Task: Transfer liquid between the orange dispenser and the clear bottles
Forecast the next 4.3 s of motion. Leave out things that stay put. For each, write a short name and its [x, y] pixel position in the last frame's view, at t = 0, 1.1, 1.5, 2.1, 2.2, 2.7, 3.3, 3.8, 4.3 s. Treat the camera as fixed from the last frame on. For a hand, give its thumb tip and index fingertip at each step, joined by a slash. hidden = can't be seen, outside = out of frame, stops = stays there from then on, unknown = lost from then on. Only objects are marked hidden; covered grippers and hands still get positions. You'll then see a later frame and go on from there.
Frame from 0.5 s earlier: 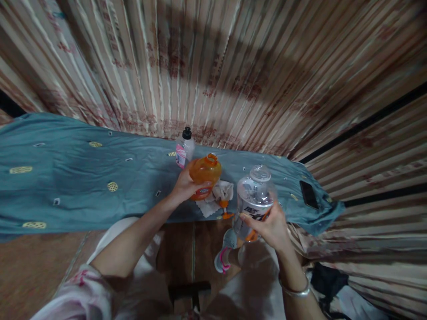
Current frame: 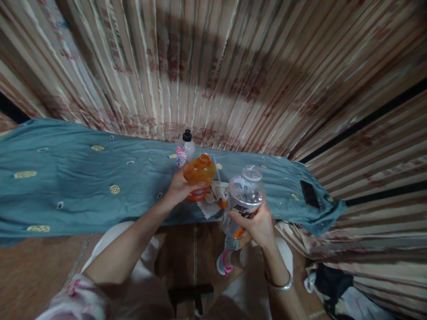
orange dispenser bottle: [199, 177] [142, 174] [137, 176] [138, 176] [138, 176] [139, 176] [139, 177] [141, 176] [146, 175]
large clear bottle with orange and black label: [244, 200] [183, 172] [181, 174] stops
orange pump head with tube: [223, 204] [223, 204] [223, 204] [223, 204] [223, 204] [226, 202] [239, 192] [235, 174] [173, 119]
left hand: [207, 184]/[198, 167] [152, 178]/[138, 165] [148, 180]/[133, 167] unknown
right hand: [230, 211]/[246, 191] [169, 182]/[188, 168] [165, 184]/[191, 167] [191, 197]/[210, 180] [209, 200]/[224, 190] [221, 201]/[227, 202] [232, 202]/[234, 187] [228, 186]/[227, 170] [160, 125]/[178, 129]

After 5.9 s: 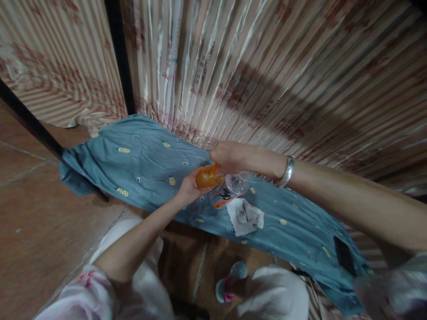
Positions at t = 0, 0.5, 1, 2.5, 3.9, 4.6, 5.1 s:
right hand: [218, 173]/[218, 167] [246, 140]/[243, 123] [216, 167]/[226, 148] [201, 157]/[210, 150] [206, 161]/[209, 154] stops

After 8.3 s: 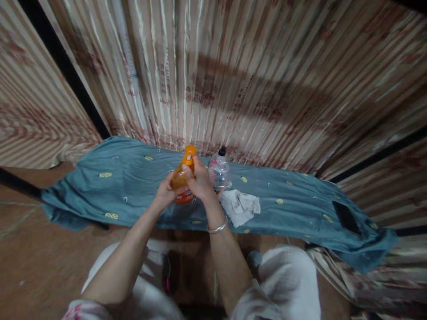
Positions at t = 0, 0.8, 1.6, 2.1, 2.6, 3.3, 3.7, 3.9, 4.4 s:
orange pump head with tube: [188, 160] [188, 162] [188, 161] [192, 153] [222, 130] [233, 130] [259, 135] [292, 146] [292, 214]
right hand: [182, 165]/[184, 159] [176, 166]/[186, 159] [177, 165]/[190, 157] [186, 156]/[188, 154] [213, 136]/[215, 129] [227, 133]/[230, 128] [254, 138]/[254, 137] [292, 147]/[287, 149] [292, 206]/[292, 212]

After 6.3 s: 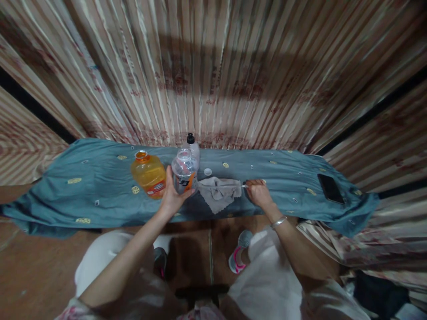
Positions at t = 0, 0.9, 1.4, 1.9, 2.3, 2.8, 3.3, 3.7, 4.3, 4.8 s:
large clear bottle with orange and black label: [184, 172] [186, 172] [185, 172] [185, 172] [186, 171] [186, 168] [177, 184] [174, 188] [183, 178] [188, 182]
orange pump head with tube: [249, 186] [252, 186] [246, 177] [229, 159] stops
white cloth: [219, 193] [219, 193] [219, 193] [219, 193] [219, 193] [218, 194] [207, 194] [219, 194] [229, 190] [229, 190]
white bottle cap: [207, 172] [207, 172] [207, 172] [207, 172] [207, 172] [207, 172] [207, 172] [207, 172] [207, 172] [208, 156]
left hand: [195, 189]/[171, 164] [196, 178]/[182, 165] [195, 178]/[181, 165] [194, 179]/[180, 164] [195, 179]/[180, 163] [197, 176]/[185, 162] [193, 194]/[177, 181] [189, 195]/[173, 179] [196, 185]/[183, 173] [199, 191]/[187, 170]
right hand: [247, 187]/[245, 186] [254, 188]/[249, 187] [242, 178]/[244, 179] [224, 162]/[227, 158] [223, 160]/[229, 158] [215, 195]/[213, 186] [189, 196]/[187, 192] [214, 199]/[210, 198] [205, 176]/[208, 169] [207, 164]/[202, 151]

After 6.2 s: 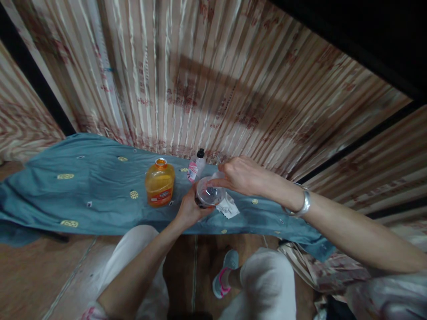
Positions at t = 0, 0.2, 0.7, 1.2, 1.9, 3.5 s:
large clear bottle with orange and black label: [207, 194] [208, 194] [208, 194] [208, 193] [200, 189] [199, 183]
white cloth: [228, 206] [228, 206] [228, 206] [228, 206] [224, 207] [193, 215]
white bottle cap: [219, 176] [217, 178] [218, 178] [218, 176] [205, 170] [202, 162]
left hand: [214, 207]/[206, 184] [213, 207]/[205, 183] [215, 206]/[207, 183] [215, 205]/[206, 182] [209, 198]/[197, 178] [212, 193]/[196, 176]
right hand: [211, 183]/[221, 176] [215, 185]/[215, 177] [217, 184]/[218, 179] [213, 182]/[222, 177] [219, 196]/[221, 186] [198, 202]/[190, 194]

